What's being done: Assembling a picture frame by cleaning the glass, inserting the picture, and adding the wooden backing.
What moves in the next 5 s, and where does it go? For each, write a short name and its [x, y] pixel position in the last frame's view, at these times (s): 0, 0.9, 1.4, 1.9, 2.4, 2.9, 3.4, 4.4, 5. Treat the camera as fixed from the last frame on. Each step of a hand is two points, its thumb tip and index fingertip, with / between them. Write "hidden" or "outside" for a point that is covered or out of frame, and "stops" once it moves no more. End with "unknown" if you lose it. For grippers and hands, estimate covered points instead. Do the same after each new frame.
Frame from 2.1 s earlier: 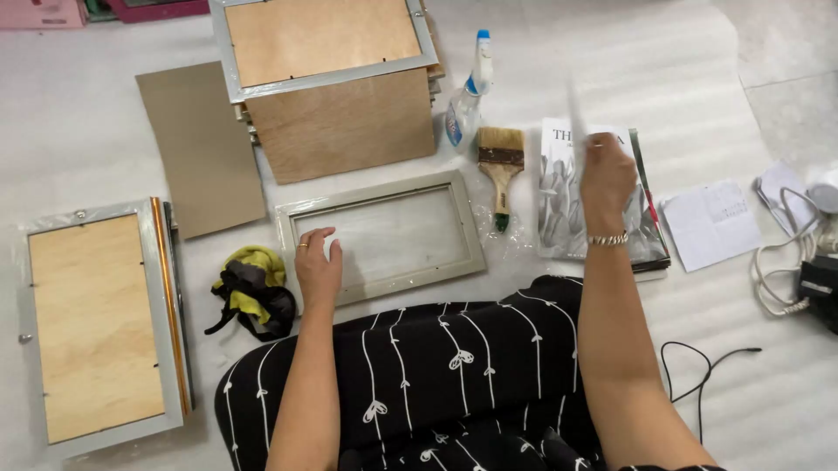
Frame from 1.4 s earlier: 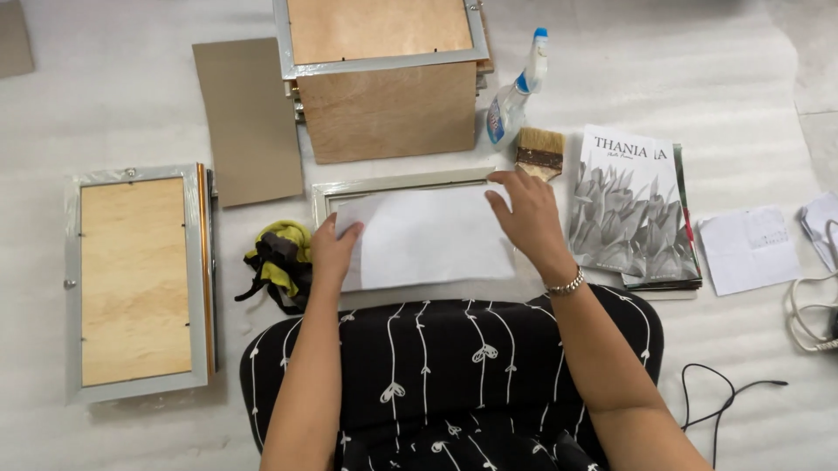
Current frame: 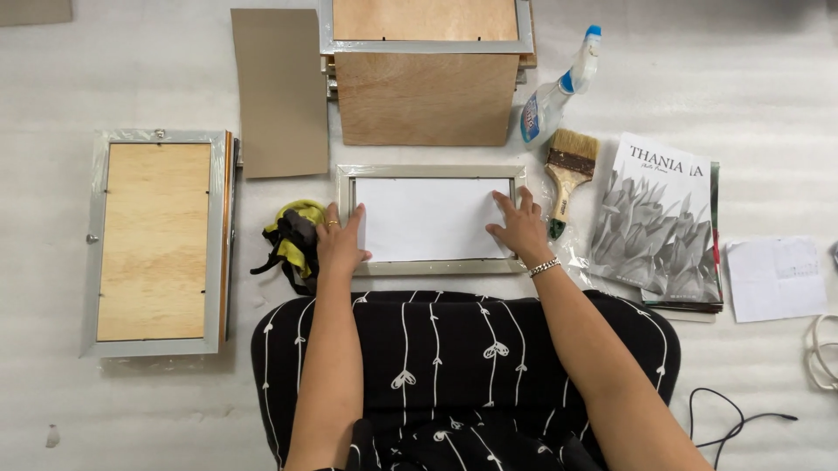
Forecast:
plywood backing board: [426, 99] [426, 99] [442, 98] [462, 139] [403, 164] [391, 156] [393, 166] [395, 170] [384, 132]
wide wooden paintbrush: [568, 174] [568, 174] [568, 174] [568, 174] [579, 177] [576, 179] [594, 164] [571, 185] [571, 185]
left hand: [368, 254]/[359, 205] [385, 235]/[354, 196] [337, 199]/[329, 192] [336, 189]/[334, 187] [328, 200]/[323, 188] [328, 200]/[320, 189] [331, 202]/[323, 191] [310, 205]/[317, 199] [306, 208]/[312, 210]
right hand: [488, 225]/[497, 194] [496, 195]/[510, 169] [517, 103]/[540, 97] [568, 141]/[559, 144] [557, 200]/[551, 196] [557, 221]/[575, 216] [586, 195]/[598, 198] [477, 233]/[477, 215] [469, 247]/[462, 235]

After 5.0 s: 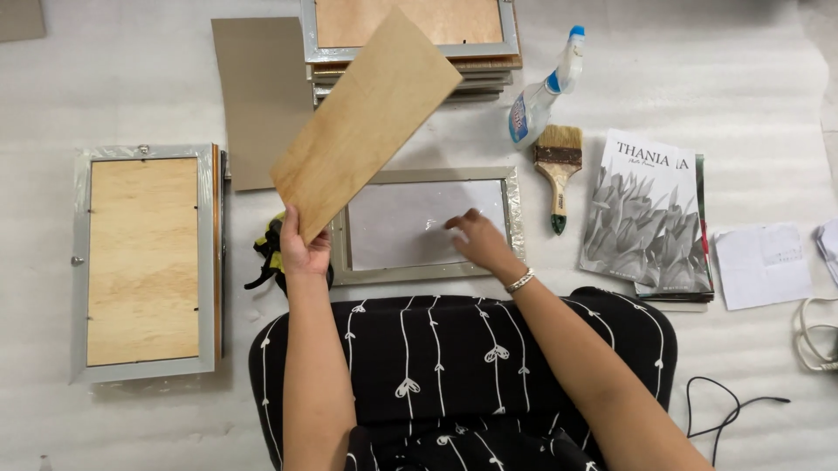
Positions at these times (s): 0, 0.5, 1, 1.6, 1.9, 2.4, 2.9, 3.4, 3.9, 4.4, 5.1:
picture sheet with white back: [422, 224] [422, 243] [363, 220] [369, 220] [361, 219] hidden hidden hidden hidden hidden hidden
plywood backing board: [364, 124] [421, 173] [470, 205] [475, 210] [460, 210] [427, 214] [419, 216] [418, 216] [415, 215] [411, 213] [412, 207]
gray picture frame with glass: [427, 225] [427, 225] [427, 225] [427, 225] [427, 225] [416, 218] [416, 219] [415, 219] stops
left hand: [287, 205]/[294, 207] [328, 199]/[330, 188] [358, 216]/[355, 199] [354, 231]/[349, 199] [354, 232]/[350, 200] [361, 232]/[342, 196] [355, 233]/[340, 198] [355, 232]/[339, 199] [347, 218]/[341, 200] [450, 286]/[462, 262] [455, 269]/[461, 260]
right hand: [454, 238]/[447, 226] [561, 158]/[515, 166] [562, 182]/[557, 185] [552, 195]/[555, 201] [512, 213]/[541, 209] [476, 219]/[509, 215] [474, 222]/[501, 200] [474, 225]/[493, 201] [479, 230]/[502, 209] [469, 258]/[484, 197] [475, 248]/[483, 210]

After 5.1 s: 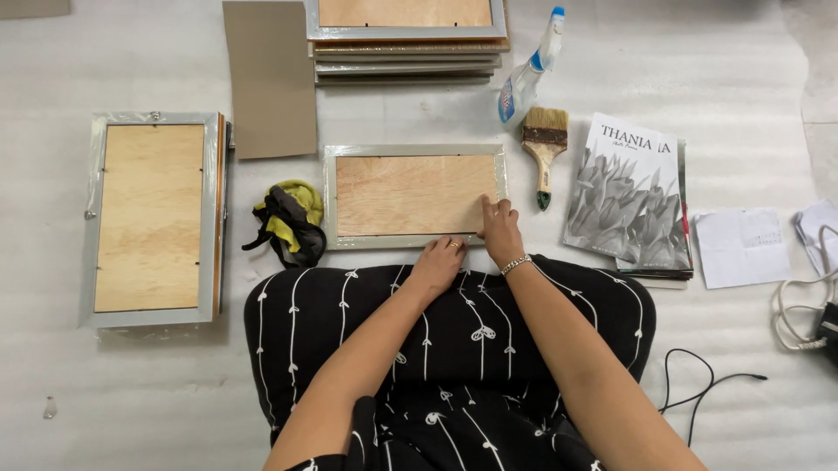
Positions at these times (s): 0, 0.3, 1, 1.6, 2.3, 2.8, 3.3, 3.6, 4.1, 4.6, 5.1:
left hand: [457, 256]/[464, 248] [454, 261]/[463, 246] [457, 256]/[466, 243] [458, 257]/[466, 244] [459, 262]/[464, 250] [462, 241]/[463, 239] [451, 246]/[452, 243] [411, 245]/[407, 212] [433, 233]/[437, 222] [435, 251]/[449, 230] [468, 210]/[472, 204]
right hand: [478, 237]/[486, 200] [476, 236]/[485, 196] [475, 243]/[488, 208] [477, 242]/[495, 201] [480, 238]/[502, 209] [480, 234]/[504, 204] [476, 241]/[501, 204] [477, 241]/[498, 203] [475, 238]/[498, 195] [471, 235]/[498, 197] [499, 209]/[503, 203]

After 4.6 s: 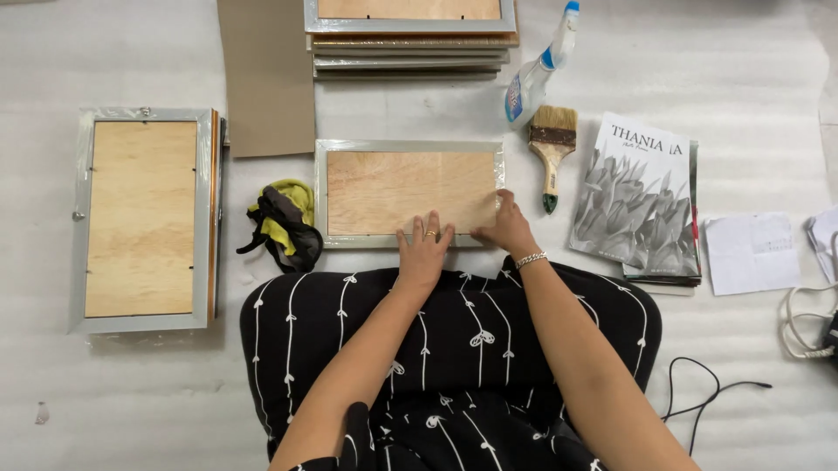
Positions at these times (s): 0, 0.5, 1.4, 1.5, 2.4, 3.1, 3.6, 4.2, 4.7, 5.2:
plywood backing board: [411, 192] [409, 195] [412, 207] [413, 206] [407, 205] [411, 207] [409, 206] [431, 204] stops
gray picture frame with glass: [411, 194] [409, 197] [408, 208] [410, 208] [408, 206] [411, 207] [409, 206] [431, 205] stops
left hand: [436, 248]/[450, 227] [470, 207]/[474, 200] [508, 188]/[504, 169] [513, 188]/[503, 166] [498, 195]/[499, 183] [490, 197]/[489, 193] [358, 204]/[338, 178] [364, 212]/[335, 197] [346, 176]/[328, 188] [344, 174]/[329, 189]
right hand: [472, 231]/[500, 193] [501, 205]/[505, 199] [501, 212]/[506, 200] [501, 214]/[508, 204] [499, 214]/[506, 204] [488, 220]/[511, 203] [494, 207]/[508, 202] [500, 208]/[527, 200] [501, 211]/[528, 201] [549, 188]/[560, 189]

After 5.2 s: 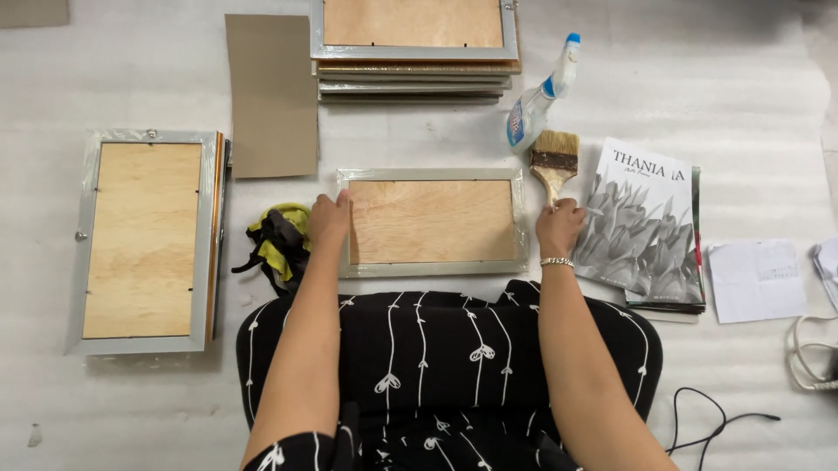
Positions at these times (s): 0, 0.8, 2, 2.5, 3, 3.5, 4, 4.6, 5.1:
wide wooden paintbrush: [553, 175] [544, 183] [536, 254] [532, 232] [533, 230] [416, 254] [420, 256] [428, 252] [376, 255]
left hand: [344, 192]/[330, 207] [356, 236]/[332, 235] [354, 228]/[327, 208] [356, 228]/[329, 209] [351, 224]/[329, 210] [340, 219]/[333, 209] [329, 216]/[334, 205] [331, 215]/[331, 204] [334, 218]/[328, 207]
right hand: [548, 207]/[559, 207] [534, 213]/[547, 215] [524, 251]/[519, 238] [521, 233]/[523, 220] [512, 233]/[535, 232] [412, 262]/[421, 251] [420, 263]/[430, 256] [425, 260]/[441, 250] [388, 248]/[380, 235]

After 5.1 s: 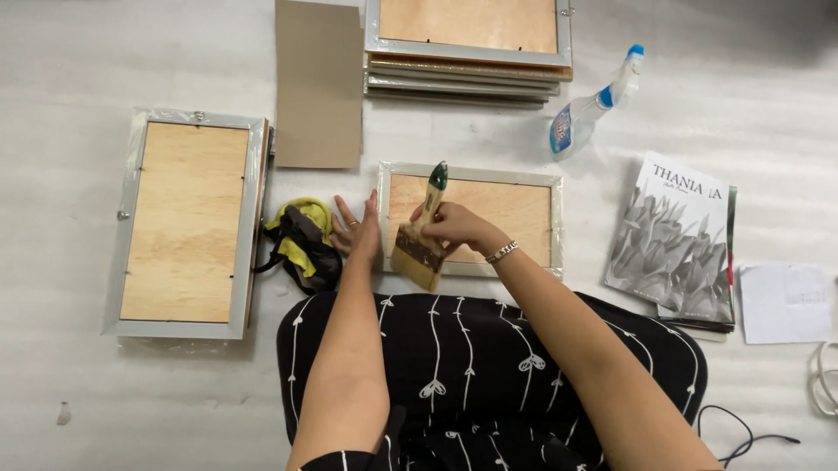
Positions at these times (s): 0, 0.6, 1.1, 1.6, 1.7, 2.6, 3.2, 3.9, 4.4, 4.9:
wide wooden paintbrush: [423, 235] [420, 217] [427, 184] [564, 184] [536, 188] [552, 179] [582, 166] [511, 191] [478, 175] [462, 156]
right hand: [426, 232]/[416, 218] [418, 210]/[421, 204] [434, 192]/[423, 178] [568, 195]/[566, 181] [542, 199]/[538, 184] [552, 191]/[550, 173] [573, 174]/[573, 159] [509, 202]/[506, 177] [475, 180]/[474, 156] [446, 165]/[447, 141]

